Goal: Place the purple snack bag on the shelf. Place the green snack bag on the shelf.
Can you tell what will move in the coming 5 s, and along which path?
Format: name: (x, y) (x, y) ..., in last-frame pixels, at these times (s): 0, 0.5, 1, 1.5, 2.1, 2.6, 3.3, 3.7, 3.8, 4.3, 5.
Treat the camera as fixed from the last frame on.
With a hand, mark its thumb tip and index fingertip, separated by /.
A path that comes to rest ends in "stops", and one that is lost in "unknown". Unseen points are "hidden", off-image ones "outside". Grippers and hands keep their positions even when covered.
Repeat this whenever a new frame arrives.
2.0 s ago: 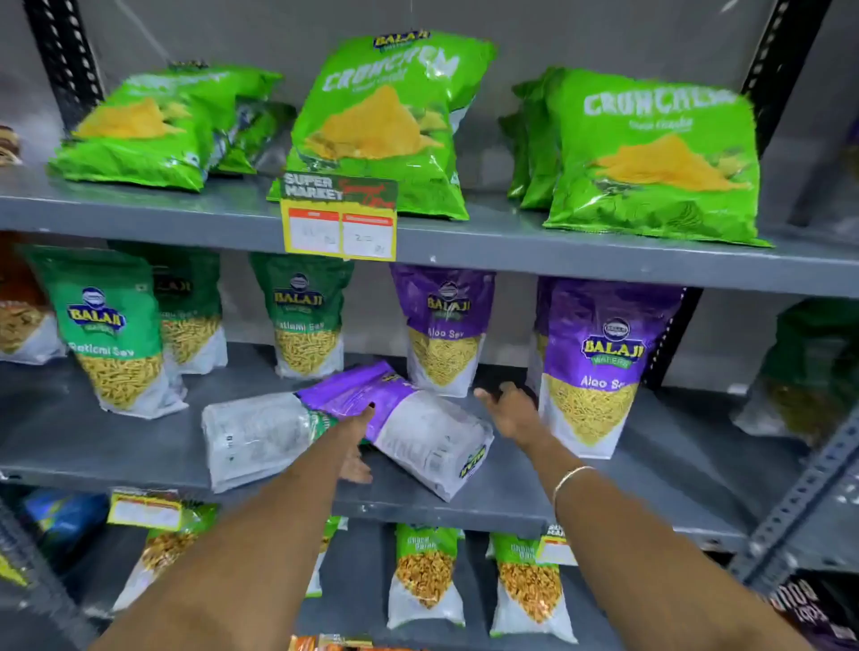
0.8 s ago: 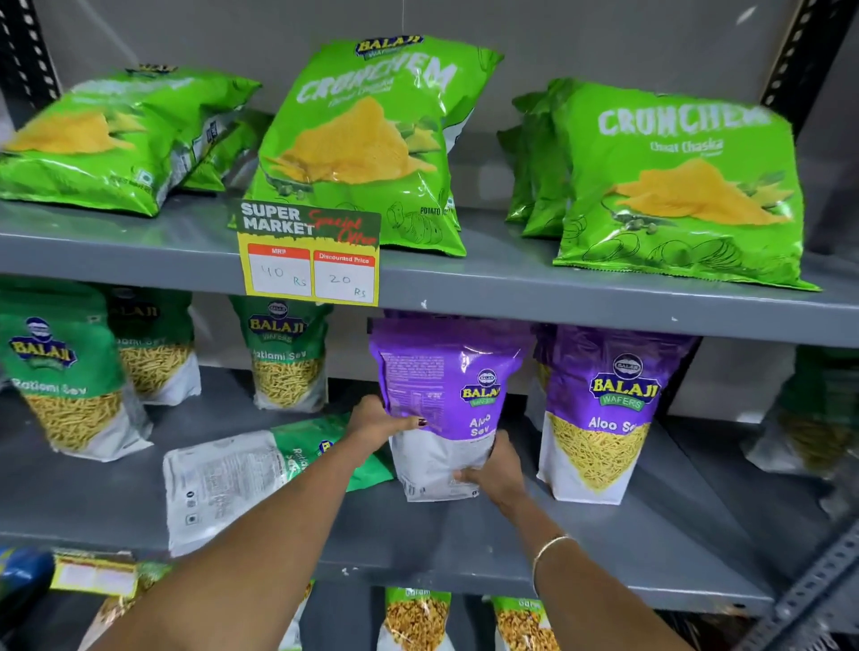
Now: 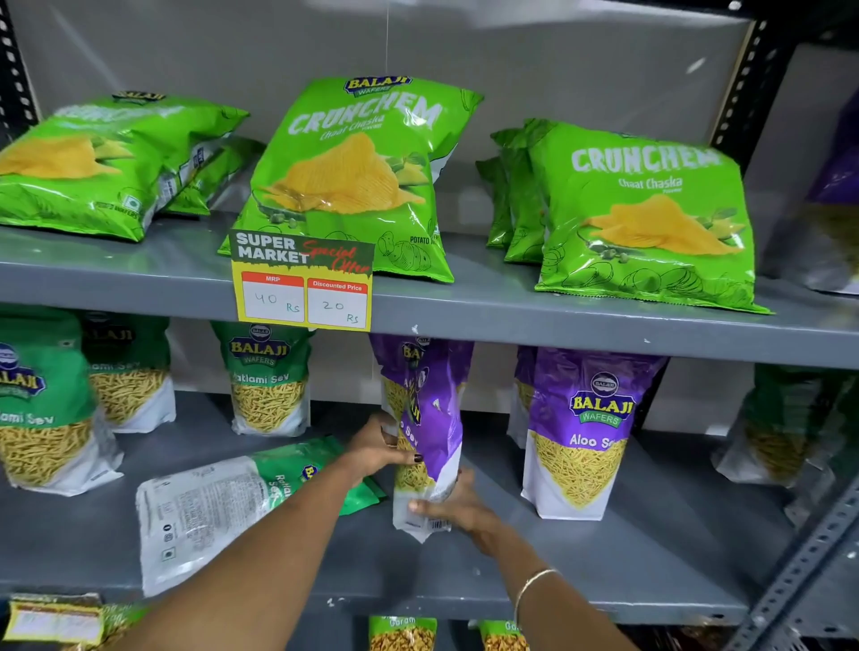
green Ratlami Sev snack bag: (242, 501) (242, 501) (242, 501) (276, 506) (270, 499) (251, 420) (239, 429) (235, 426) (241, 423) (254, 416) (243, 408)
left hand: (412, 463)/(406, 434) (413, 466)/(392, 429) (418, 466)/(383, 441) (253, 457)/(245, 450) (192, 503)/(177, 499) (206, 482)/(200, 452) (181, 500)/(196, 484) (209, 467)/(198, 466) (220, 466)/(210, 443) (219, 463)/(203, 441) (83, 472)/(56, 490)
right hand: (409, 516)/(437, 479) (460, 493)/(467, 467) (452, 494)/(452, 457) (397, 516)/(400, 534) (299, 467)/(301, 471) (260, 394)/(279, 384) (197, 499)/(248, 461) (200, 494)/(249, 451) (221, 493)/(259, 452) (256, 479)/(289, 437) (178, 529)/(203, 520)

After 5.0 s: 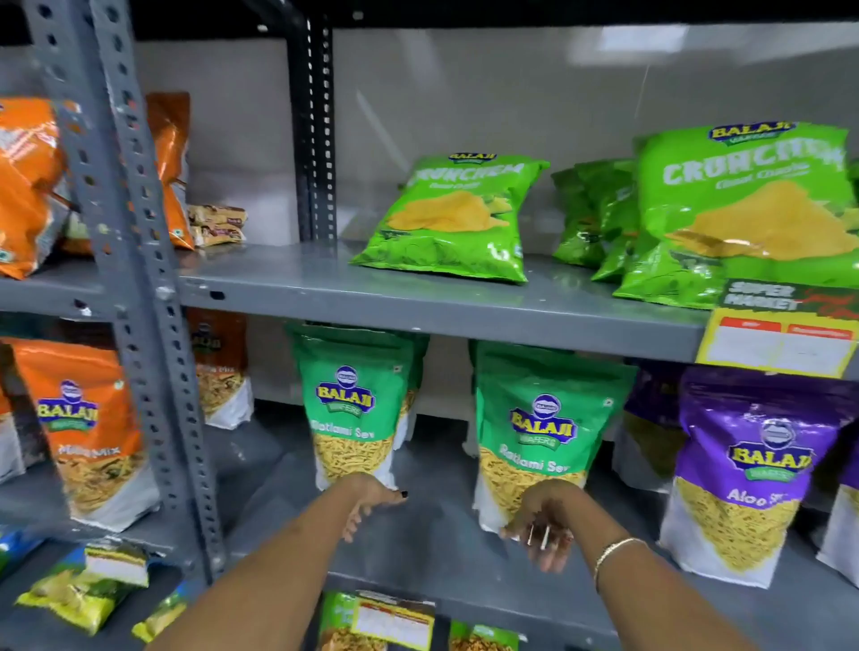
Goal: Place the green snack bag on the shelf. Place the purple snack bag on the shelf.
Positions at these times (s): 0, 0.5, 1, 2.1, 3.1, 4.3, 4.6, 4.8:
purple Aloo Sev snack bag: (752, 477) (752, 477) (752, 477) (752, 477) (752, 477) (754, 490) (789, 523) (793, 532)
green Ratlami Sev snack bag: (540, 436) (540, 436) (540, 436) (536, 443) (538, 488) stops
green Ratlami Sev snack bag: (352, 407) (355, 407) (340, 445) (308, 465) stops
left hand: (406, 486)/(367, 498) (331, 463)/(320, 440) (310, 510)/(299, 481) (494, 502)/(461, 464) (524, 553)/(490, 509) (767, 557)/(708, 514) (807, 607)/(732, 549) (804, 618)/(737, 562)
right hand: (507, 551)/(530, 547) (356, 471)/(387, 453) (337, 505)/(376, 487) (544, 505)/(591, 485) (553, 562)/(553, 522) (772, 566)/(761, 519) (818, 616)/(781, 550) (822, 626)/(791, 560)

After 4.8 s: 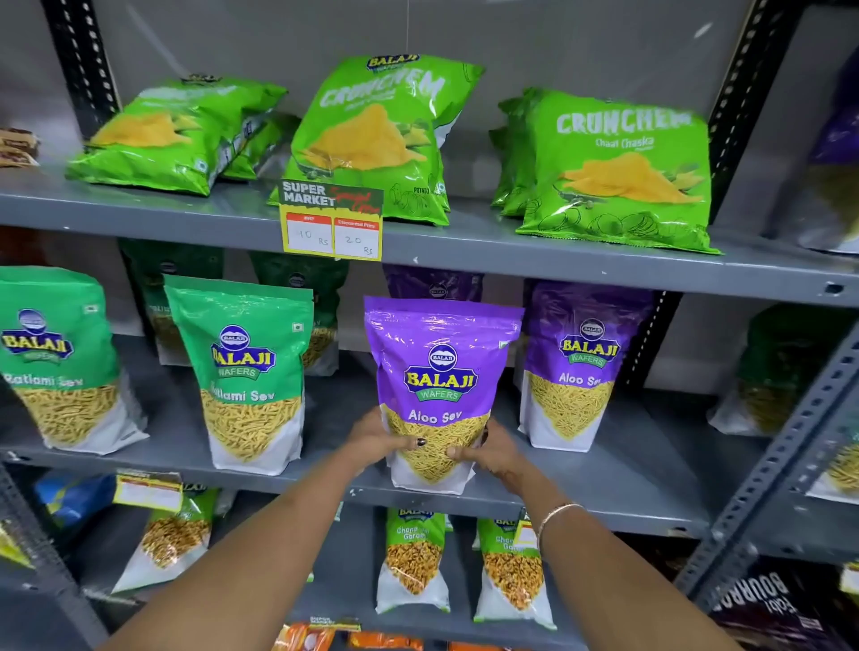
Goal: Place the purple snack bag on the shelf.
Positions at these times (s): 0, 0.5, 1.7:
purple Aloo Sev snack bag: (577, 365) (572, 367) (581, 405)
left hand: (425, 451)/(411, 423) (479, 470)/(457, 485) (587, 453)/(549, 435)
right hand: (447, 458)/(458, 421) (536, 432)/(570, 422) (630, 464)/(615, 435)

